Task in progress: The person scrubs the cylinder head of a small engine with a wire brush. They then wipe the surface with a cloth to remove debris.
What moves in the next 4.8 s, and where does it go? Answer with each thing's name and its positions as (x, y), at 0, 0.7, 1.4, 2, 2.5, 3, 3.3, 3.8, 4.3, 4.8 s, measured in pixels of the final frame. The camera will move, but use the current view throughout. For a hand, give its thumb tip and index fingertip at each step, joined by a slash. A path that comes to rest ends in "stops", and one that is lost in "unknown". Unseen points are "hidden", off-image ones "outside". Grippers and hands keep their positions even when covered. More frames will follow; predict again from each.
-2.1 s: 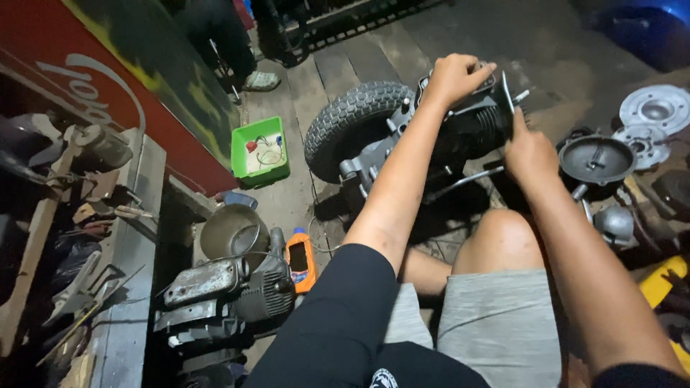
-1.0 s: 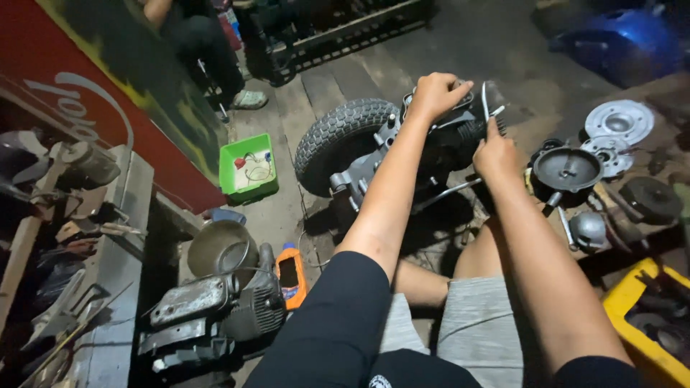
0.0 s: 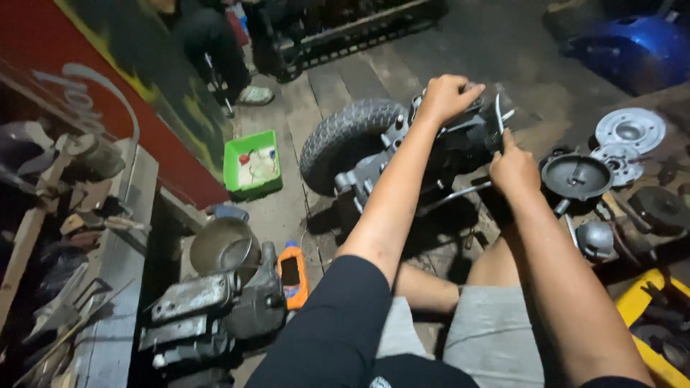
wire brush with red handle: (499, 122) (497, 115) (504, 124) (506, 124) (508, 128) (509, 129) (505, 121) (510, 140) (510, 142) (506, 164)
right hand: (498, 153)/(505, 133) (503, 142)/(508, 125) (506, 147)/(522, 156) (505, 146)/(518, 159) (508, 147)/(519, 164) (510, 148)/(521, 164) (508, 139)/(523, 153) (513, 164)/(529, 176) (510, 168)/(528, 177) (497, 187)/(509, 194)

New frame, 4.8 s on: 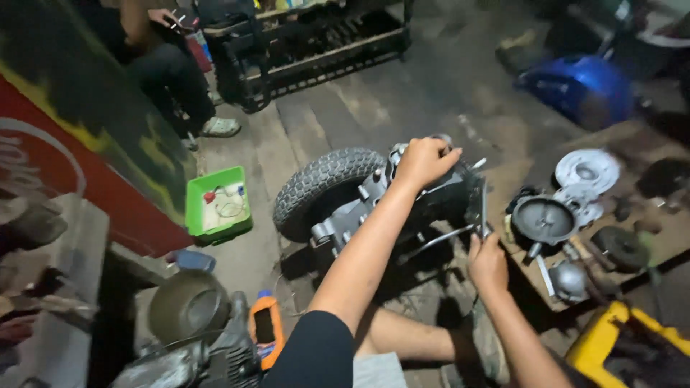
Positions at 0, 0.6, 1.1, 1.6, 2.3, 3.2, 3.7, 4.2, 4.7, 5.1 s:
wire brush with red handle: (482, 213) (478, 204) (478, 188) (473, 190) (475, 193) (471, 188) (469, 179) (474, 193) (471, 189) (475, 168)
left hand: (459, 151)/(444, 160) (454, 149)/(441, 157) (455, 145)/(437, 160) (453, 150)/(432, 164) (454, 152)/(431, 166) (453, 153)/(431, 165) (453, 149)/(432, 161) (451, 153)/(428, 165) (448, 155)/(430, 168) (441, 148)/(418, 165)
right hand: (475, 236)/(487, 243) (470, 225)/(477, 238) (477, 213)/(489, 218) (471, 213)/(482, 222) (474, 214)/(483, 226) (466, 210)/(475, 214) (465, 201)/(476, 206) (471, 215)/(480, 223) (468, 212)/(478, 216) (475, 191)/(484, 200)

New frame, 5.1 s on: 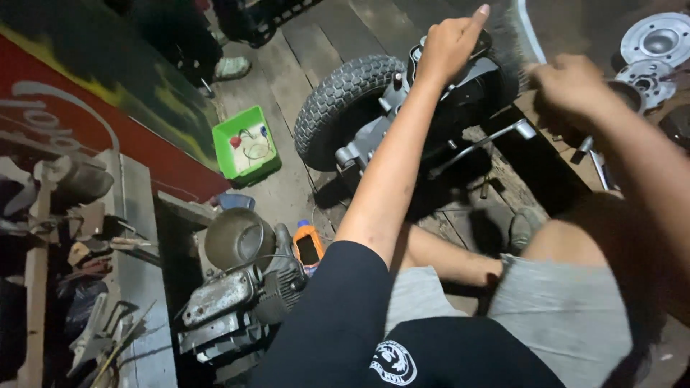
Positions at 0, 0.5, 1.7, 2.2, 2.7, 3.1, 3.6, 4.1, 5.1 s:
wire brush with red handle: (528, 39) (544, 57) (461, 121) (435, 139) (460, 125) (461, 119) (424, 154) (425, 169) (457, 122)
left hand: (484, 14)/(455, 46) (483, 12)/(456, 44) (485, 20)/(458, 51) (484, 18)/(456, 48) (484, 63)/(491, 43) (432, 82)/(462, 73) (422, 76)/(451, 67) (425, 75)/(453, 68) (424, 82)/(454, 69)
right hand: (528, 69)/(540, 80) (536, 84)/(533, 93) (441, 141)/(433, 156) (415, 180)/(418, 167) (441, 149)/(428, 163) (446, 140)/(436, 148) (412, 177)/(411, 190) (418, 196)/(421, 203) (478, 109)/(506, 104)

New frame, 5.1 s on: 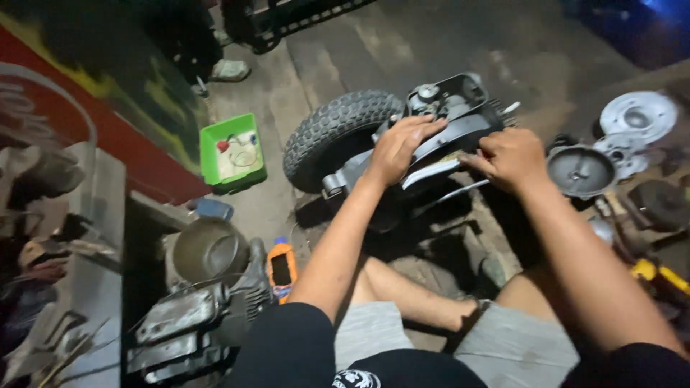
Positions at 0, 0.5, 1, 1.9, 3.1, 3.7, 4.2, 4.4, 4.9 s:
wire brush with red handle: (442, 168) (459, 147) (465, 159) (460, 148) (473, 140) (454, 149) (471, 137) (449, 148) (480, 137)
left hand: (414, 131)/(444, 122) (411, 129)/(436, 122) (425, 141)/(451, 129) (419, 126)/(442, 118) (424, 122)/(444, 115) (420, 121)/(442, 115) stops
right hand: (463, 159)/(489, 158) (482, 132)/(493, 135) (492, 139)/(508, 147) (483, 133)/(492, 141) (497, 124)/(505, 127) (479, 130)/(489, 133) (500, 117)/(510, 123) (480, 129)/(491, 136) (525, 116)/(530, 133)

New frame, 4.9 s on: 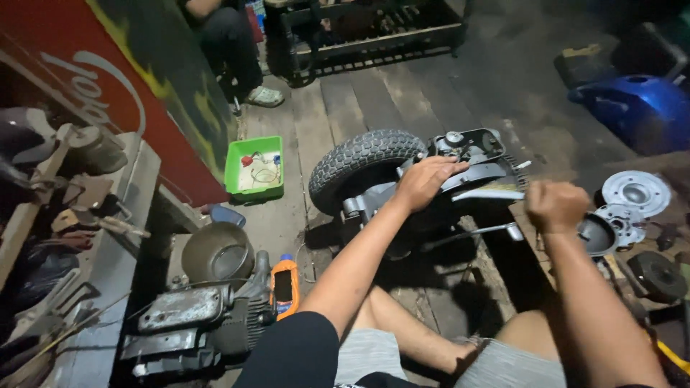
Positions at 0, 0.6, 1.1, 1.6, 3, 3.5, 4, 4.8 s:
wire brush with red handle: (496, 193) (461, 207) (471, 197) (488, 195) (488, 193) (469, 197) (465, 198) (473, 194)
right hand: (540, 181)/(543, 197) (492, 193)/(498, 202) (501, 186)/(508, 192) (516, 187)/(523, 194) (521, 183)/(519, 196) (502, 184)/(500, 196) (498, 183)/(503, 203) (499, 182)/(509, 189)

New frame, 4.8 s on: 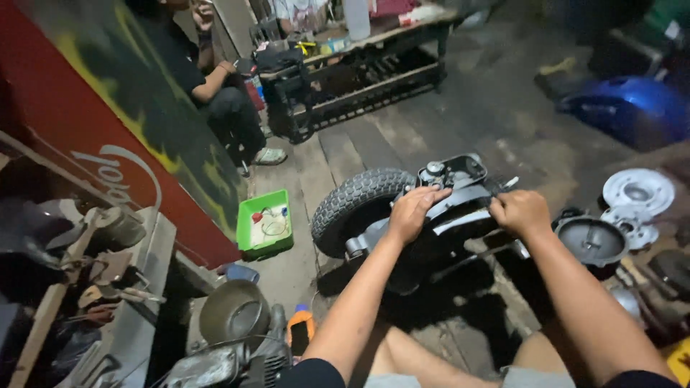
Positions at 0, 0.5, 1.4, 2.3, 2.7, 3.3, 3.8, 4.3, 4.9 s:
wire brush with red handle: (468, 219) (472, 217) (459, 226) (464, 220) (460, 220) (449, 230) (466, 219) stops
left hand: (425, 194)/(447, 191) (427, 193)/(449, 190) (428, 194)/(449, 191) (424, 196)/(446, 192) (426, 194)/(445, 191) (441, 202)/(446, 194) (440, 202)/(444, 194) (445, 203)/(448, 193) (445, 205)/(449, 193)
right hand: (489, 203)/(502, 208) (493, 204)/(501, 208) (486, 207)/(493, 213) (496, 204)/(507, 206) (493, 196)/(504, 210) (472, 215)/(482, 216) (491, 205)/(504, 211) (492, 211)/(504, 216) (492, 211)/(506, 219)

